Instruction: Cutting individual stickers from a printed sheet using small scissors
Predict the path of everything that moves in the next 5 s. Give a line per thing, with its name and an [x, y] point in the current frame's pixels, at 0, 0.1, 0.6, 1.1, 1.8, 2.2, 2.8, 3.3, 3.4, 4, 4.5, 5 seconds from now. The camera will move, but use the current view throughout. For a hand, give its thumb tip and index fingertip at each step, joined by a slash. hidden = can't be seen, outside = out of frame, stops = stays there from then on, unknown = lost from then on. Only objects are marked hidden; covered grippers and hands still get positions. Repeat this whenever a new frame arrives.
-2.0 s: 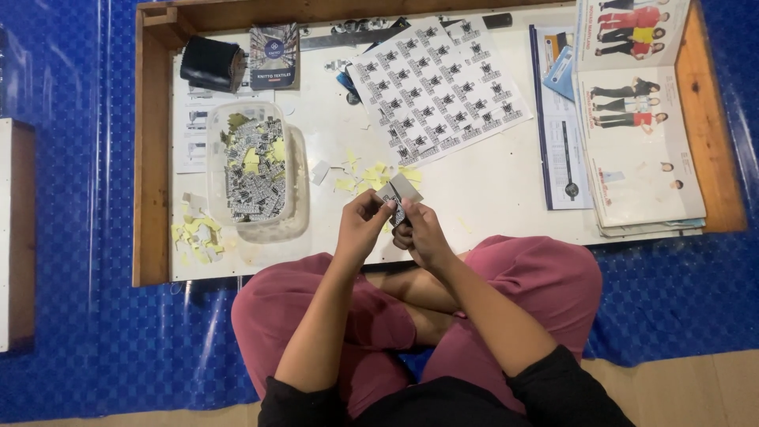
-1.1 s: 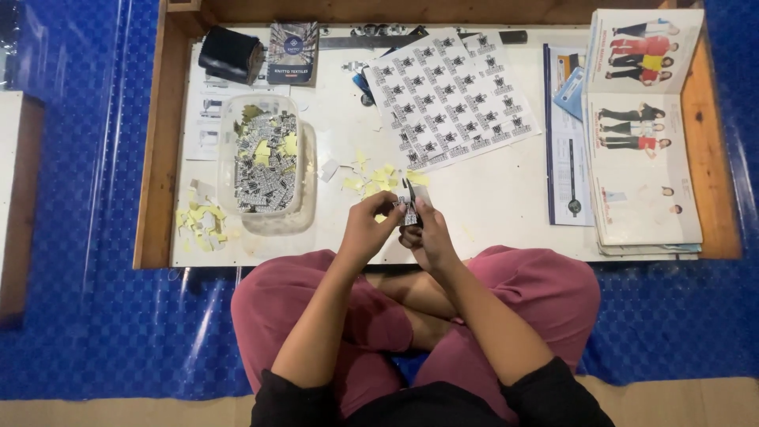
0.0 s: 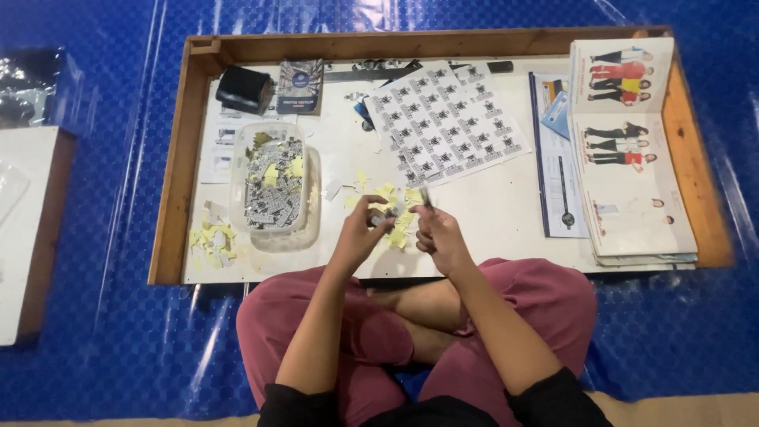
small black thread snips: [427, 203] [423, 208] [441, 209] [410, 217] stops
small black-and-white logo sticker: [382, 218] [391, 221] [406, 216] [384, 208] [395, 214] [395, 213] [396, 215] [394, 216] [398, 217] [409, 227] stops
left hand: [394, 223]/[386, 204] [402, 230]/[395, 211] [409, 229]/[404, 210] [392, 210]/[392, 213] [402, 218]/[400, 222] [403, 216]/[401, 220] [404, 219]/[400, 223] [404, 218]/[399, 217] [404, 217]/[400, 220] stops
right hand: [422, 206]/[413, 212] [409, 215]/[409, 218] [423, 209]/[428, 215] [416, 213]/[411, 238] [416, 212]/[416, 237] [418, 212]/[418, 233] [416, 212]/[421, 234] [412, 213]/[419, 235] [411, 213]/[419, 235] [418, 214]/[406, 232] [422, 217]/[407, 235] [420, 220]/[404, 231]

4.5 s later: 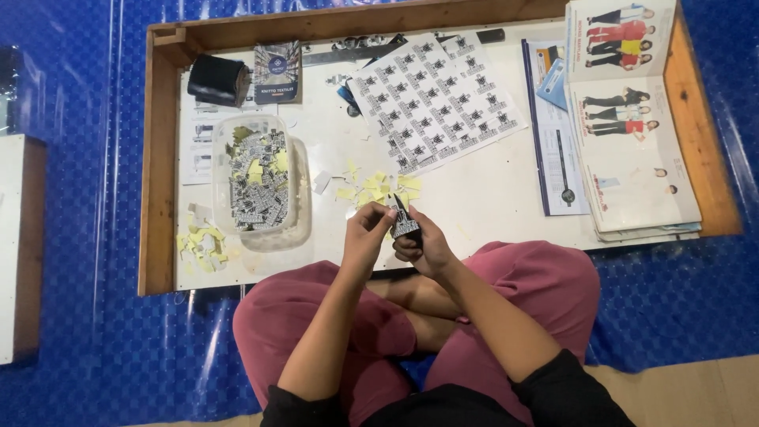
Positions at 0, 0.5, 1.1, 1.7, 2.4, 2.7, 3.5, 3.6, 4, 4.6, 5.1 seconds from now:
small black thread snips: [404, 213] [401, 213] [398, 211] [393, 226] [397, 224] [392, 225] [414, 203] [423, 206] [415, 205] [404, 214] [404, 213]
small black-and-white logo sticker: [402, 222] [402, 222] [401, 221] [391, 217] [384, 208] [385, 210] [400, 228] [399, 222] [380, 216] [384, 218] [388, 219]
left hand: [395, 213]/[395, 217] [393, 214]/[392, 218] [393, 214]/[391, 218] [381, 207]/[381, 214] [374, 203]/[375, 201] [378, 202]/[377, 201] [398, 222]/[396, 219] [391, 215]/[393, 214] [391, 213]/[389, 210] [396, 216]/[393, 214] [397, 216]/[395, 219]
right hand: [414, 208]/[399, 228] [411, 212]/[396, 224] [408, 208]/[398, 226] [397, 222]/[395, 232] [404, 207]/[389, 225] [394, 217]/[392, 218] [404, 213]/[405, 209] [411, 207]/[411, 206] [421, 204]/[410, 218] [413, 209]/[406, 231] [414, 209]/[414, 231]

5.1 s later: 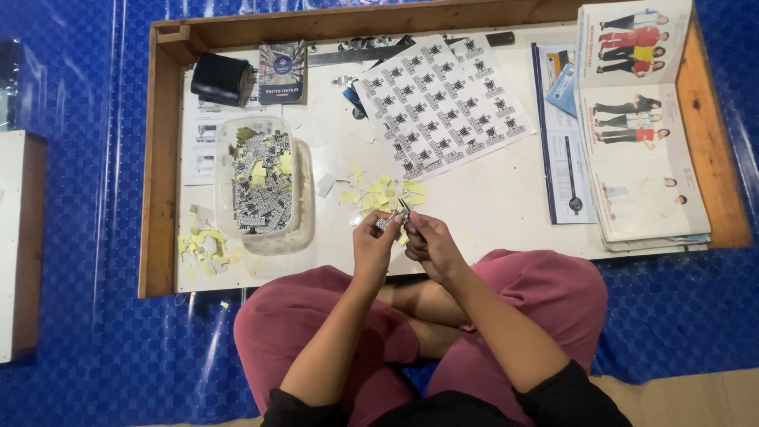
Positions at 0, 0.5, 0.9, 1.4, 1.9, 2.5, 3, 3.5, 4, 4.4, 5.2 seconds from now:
small black thread snips: [407, 215] [403, 215] [403, 213] [416, 207] [417, 211] [406, 215] [410, 214] [409, 214] [405, 220] [426, 207] [392, 225]
small black-and-white logo sticker: [390, 221] [385, 221] [386, 220] [384, 221] [383, 220] [394, 228] [398, 229] [396, 229] [390, 226] [386, 222] [233, 188]
left hand: [400, 218]/[397, 221] [397, 221]/[391, 222] [397, 221]/[392, 222] [393, 221]/[389, 221] [397, 221]/[393, 222] [406, 218]/[401, 223] [407, 216]/[403, 225] [407, 216]/[404, 224] [408, 227]/[402, 227] [402, 226]/[398, 228] [235, 199]/[233, 179]
right hand: [417, 211]/[416, 233] [411, 213]/[421, 235] [412, 212]/[417, 234] [407, 212]/[406, 217] [423, 205]/[412, 226] [415, 212]/[412, 236] [420, 211]/[414, 234] [422, 210]/[414, 235] [414, 213]/[424, 238] [432, 193]/[423, 214] [391, 224]/[389, 219]

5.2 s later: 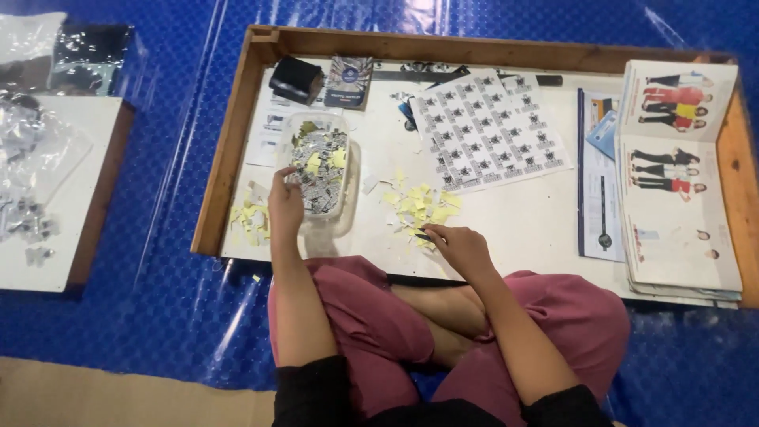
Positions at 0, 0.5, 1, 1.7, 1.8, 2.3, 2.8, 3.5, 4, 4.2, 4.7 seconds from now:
small black thread snips: [429, 235] [457, 218] [562, 208] [456, 234] [447, 238] [460, 233] [507, 209] [533, 192] [526, 191] [553, 191] [572, 192]
printed sticker sheet: [484, 130] [484, 130] [484, 130] [484, 130] [484, 130] [484, 130] [483, 137] [486, 132] [495, 159] [523, 147] [560, 138]
pile of yellow paper scraps: [419, 210] [419, 210] [417, 205] [403, 213] [398, 211] [444, 227] stops
left hand: [294, 187]/[296, 170] [282, 177]/[260, 161] [458, 247]/[466, 217] [430, 231]/[434, 209] [412, 225]/[412, 215] [443, 188]/[448, 168] [449, 194]/[441, 174] [453, 183]/[448, 182] [467, 217]/[459, 211] [464, 272]/[477, 246] [478, 291]/[501, 280]
right hand: [429, 233]/[427, 230] [447, 227]/[461, 219] [553, 214]/[564, 218] [463, 242]/[464, 245] [454, 244]/[456, 250] [469, 244]/[471, 242] [515, 227]/[514, 220] [527, 181]/[515, 194] [511, 187]/[513, 197] [539, 186]/[539, 192] [557, 178]/[555, 191]

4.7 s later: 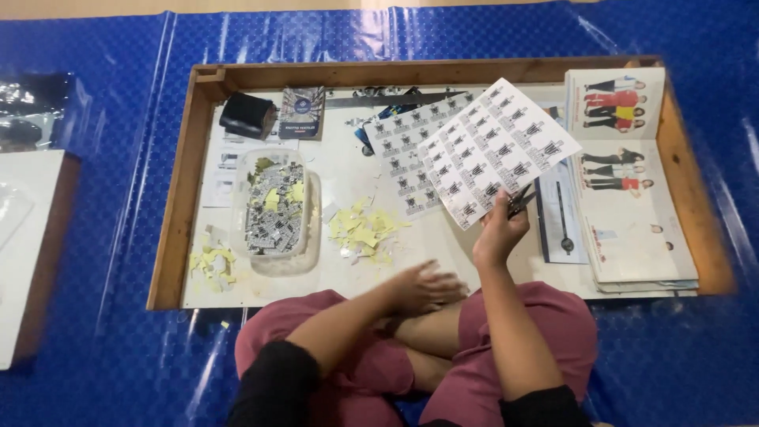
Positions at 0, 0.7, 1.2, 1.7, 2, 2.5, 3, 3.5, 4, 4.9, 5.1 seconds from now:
small black thread snips: [517, 203] [509, 210] [483, 205] [473, 210] [460, 218] [458, 234] [449, 237] [427, 242] [406, 249] [413, 245] [413, 245]
printed sticker sheet: [496, 152] [453, 177] [393, 219] [377, 216] [362, 210] [350, 197] [365, 188] [308, 189] [318, 188] [339, 191] [339, 192]
left hand: [444, 307]/[464, 294] [373, 233]/[381, 233] [336, 253]/[329, 207] [320, 240]/[321, 243] [314, 238]/[313, 243] [308, 244]/[308, 249] [411, 248]/[411, 244] [375, 216]/[377, 239] [384, 236]/[381, 238] [402, 235]/[402, 247] [405, 241]/[401, 252]
right hand: [503, 190]/[502, 202] [489, 207]/[499, 208] [465, 210]/[467, 218] [451, 214]/[464, 225] [432, 220]/[445, 229] [441, 231]/[442, 239] [433, 230]/[439, 249] [441, 228]/[409, 240] [411, 241]/[403, 259] [418, 239]/[414, 259] [419, 238]/[415, 260]

